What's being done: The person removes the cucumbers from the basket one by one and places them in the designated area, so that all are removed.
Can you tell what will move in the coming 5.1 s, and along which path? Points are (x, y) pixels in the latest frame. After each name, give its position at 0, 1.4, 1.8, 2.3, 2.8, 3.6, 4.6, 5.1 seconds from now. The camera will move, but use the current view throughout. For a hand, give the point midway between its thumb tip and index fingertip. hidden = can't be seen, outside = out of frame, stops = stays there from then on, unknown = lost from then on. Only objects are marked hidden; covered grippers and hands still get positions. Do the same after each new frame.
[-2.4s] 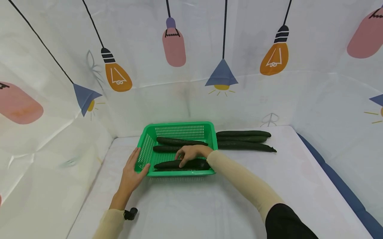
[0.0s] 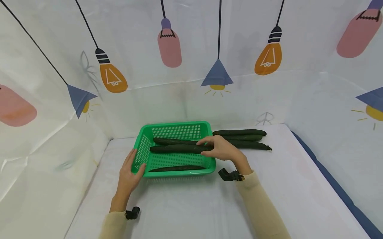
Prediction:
dark green cucumber: (184, 148) (207, 150) (218, 149) (229, 151) (234, 150) (241, 151) (241, 155) (239, 155)
right hand: (199, 151) (217, 154) (224, 153) (230, 153) (236, 153) (245, 153) (244, 158) (240, 156)

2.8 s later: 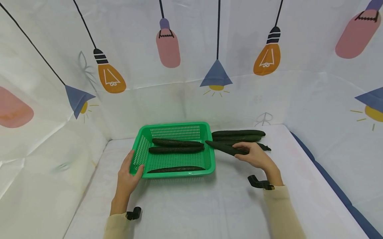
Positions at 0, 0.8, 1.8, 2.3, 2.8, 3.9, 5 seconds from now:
dark green cucumber: (233, 151) (240, 151) (240, 156) (239, 155) stops
right hand: (236, 153) (244, 154) (243, 158) (240, 157) (238, 154) stops

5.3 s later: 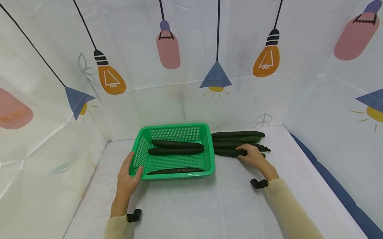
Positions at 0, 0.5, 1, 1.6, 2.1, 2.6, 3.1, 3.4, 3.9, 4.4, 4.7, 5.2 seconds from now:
right hand: (239, 155) (237, 149) (220, 138) (189, 134) (178, 137) (178, 142) (176, 147) (174, 148) (172, 148) (171, 147) (169, 144) (173, 142)

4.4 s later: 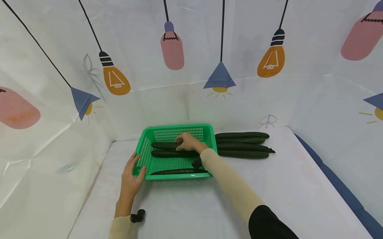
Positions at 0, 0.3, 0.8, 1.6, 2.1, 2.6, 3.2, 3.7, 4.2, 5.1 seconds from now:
dark green cucumber: (179, 146) (178, 143) (180, 141) (195, 135) (215, 131) (235, 133) (245, 140) (245, 150) (244, 158) (245, 160)
right hand: (174, 147) (173, 144) (176, 142) (196, 136) (217, 132) (237, 134) (249, 141) (249, 151) (244, 160) (244, 162)

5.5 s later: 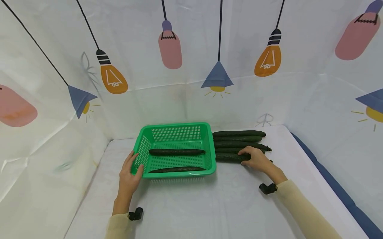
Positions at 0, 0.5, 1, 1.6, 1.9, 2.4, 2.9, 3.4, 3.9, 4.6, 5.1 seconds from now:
right hand: (242, 161) (242, 160) (243, 162) (242, 160) (236, 149) (210, 134) (182, 139) (171, 153) (174, 166) (177, 170) (178, 165)

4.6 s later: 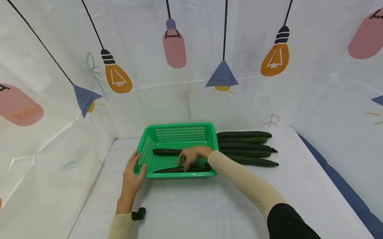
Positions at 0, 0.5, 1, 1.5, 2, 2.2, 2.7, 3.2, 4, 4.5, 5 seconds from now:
dark green cucumber: (182, 169) (182, 165) (183, 166) (179, 157) (182, 150) (182, 147) (187, 144) (211, 144) (237, 152) (245, 160) (248, 162)
right hand: (180, 170) (181, 165) (181, 167) (180, 160) (183, 151) (184, 149) (194, 144) (216, 145) (244, 156) (253, 165) (259, 168)

